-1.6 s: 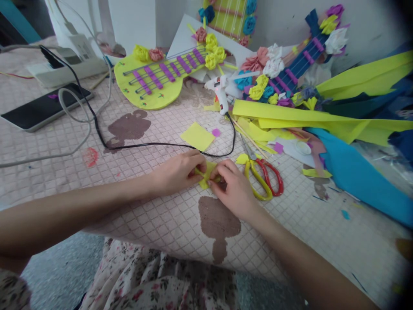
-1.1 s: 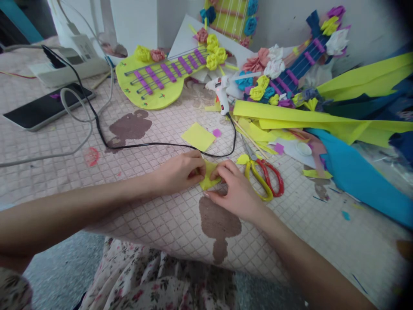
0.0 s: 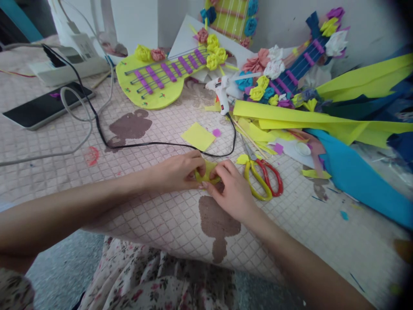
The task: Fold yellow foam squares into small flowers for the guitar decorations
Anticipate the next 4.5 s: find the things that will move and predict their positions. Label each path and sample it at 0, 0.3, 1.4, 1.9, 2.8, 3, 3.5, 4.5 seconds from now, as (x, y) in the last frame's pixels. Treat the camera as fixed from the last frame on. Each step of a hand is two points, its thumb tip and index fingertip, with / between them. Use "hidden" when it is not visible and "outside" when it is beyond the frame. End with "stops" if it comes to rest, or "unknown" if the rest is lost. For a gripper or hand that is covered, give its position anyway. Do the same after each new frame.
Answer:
small creased yellow foam square: (207, 173) (207, 174) (212, 174) (207, 175) (210, 183) (208, 177) (206, 181) (207, 174)
left hand: (202, 187)/(202, 177) (200, 178)/(200, 174) (207, 181)/(206, 175) (203, 164)/(204, 160) (204, 178)/(199, 179) (204, 168)/(203, 169) (207, 166)/(209, 164) (205, 174)/(208, 160)
right hand: (208, 182)/(213, 181) (206, 184)/(212, 181) (224, 174)/(220, 164) (218, 173)/(218, 168) (218, 175)/(220, 160) (216, 179)/(215, 161) (216, 178)/(214, 161) (224, 178)/(214, 176)

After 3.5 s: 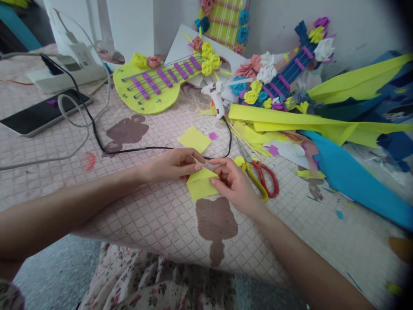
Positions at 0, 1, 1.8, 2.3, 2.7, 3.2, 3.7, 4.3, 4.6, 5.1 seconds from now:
small creased yellow foam square: (202, 183) (203, 177) (208, 167) (205, 171) (203, 177) stops
left hand: (202, 169)/(205, 167) (201, 177)/(204, 163) (190, 178)/(205, 178) (196, 179)/(197, 181) (193, 178)/(194, 181) (192, 175)/(192, 178) (198, 179)/(198, 181) (196, 183)/(196, 186) (197, 180)/(195, 182) (198, 178)/(196, 180)
right hand: (212, 181)/(210, 164) (220, 180)/(210, 179) (215, 176)/(217, 174) (216, 182)/(214, 181) (215, 186)/(209, 184) (215, 184)/(211, 184) (212, 183)/(212, 185) (213, 189)/(215, 190) (212, 185)/(213, 188) (213, 183)/(212, 185)

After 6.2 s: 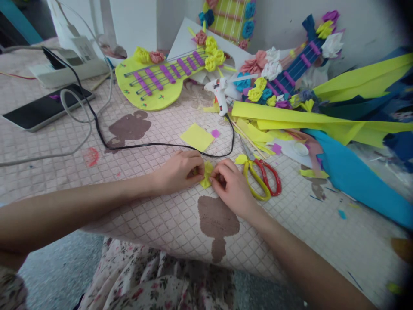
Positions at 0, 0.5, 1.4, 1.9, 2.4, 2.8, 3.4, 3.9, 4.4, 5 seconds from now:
left hand: (201, 174)/(199, 177) (201, 174)/(200, 177) (201, 175)/(203, 175) (202, 174)/(203, 177) (202, 178)/(203, 177) (200, 190)/(203, 177) (201, 182)/(202, 177) stops

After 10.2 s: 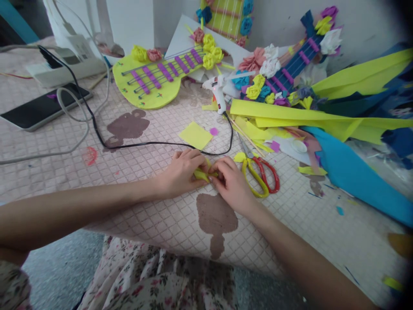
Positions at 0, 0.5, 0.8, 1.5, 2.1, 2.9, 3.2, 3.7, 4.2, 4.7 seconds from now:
left hand: (205, 179)/(203, 173) (205, 181)/(202, 171) (201, 171)/(200, 166) (196, 170)/(198, 167) (198, 161)/(196, 161) (196, 170)/(197, 164) (196, 170)/(197, 166) (196, 169)/(197, 166) (196, 164)/(197, 165) (192, 164)/(197, 163)
right hand: (214, 177)/(211, 177) (219, 174)/(213, 173) (224, 170)/(216, 170) (219, 170)/(216, 168) (217, 172)/(215, 169) stops

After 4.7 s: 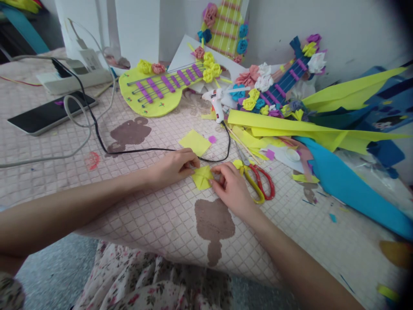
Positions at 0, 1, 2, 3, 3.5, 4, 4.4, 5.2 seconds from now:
left hand: (191, 170)/(196, 169) (203, 174)/(199, 168) (197, 179)/(200, 171) (194, 181)/(204, 172) (194, 176)/(199, 178) (198, 181)/(201, 178) (200, 179)/(199, 182) (199, 177)/(197, 180)
right hand: (214, 181)/(212, 174) (213, 179)/(211, 174) (217, 181)/(212, 176) (216, 180)/(215, 175) (212, 187)/(206, 185) (210, 184)/(205, 184) (209, 186)/(206, 185) (210, 182)/(209, 184)

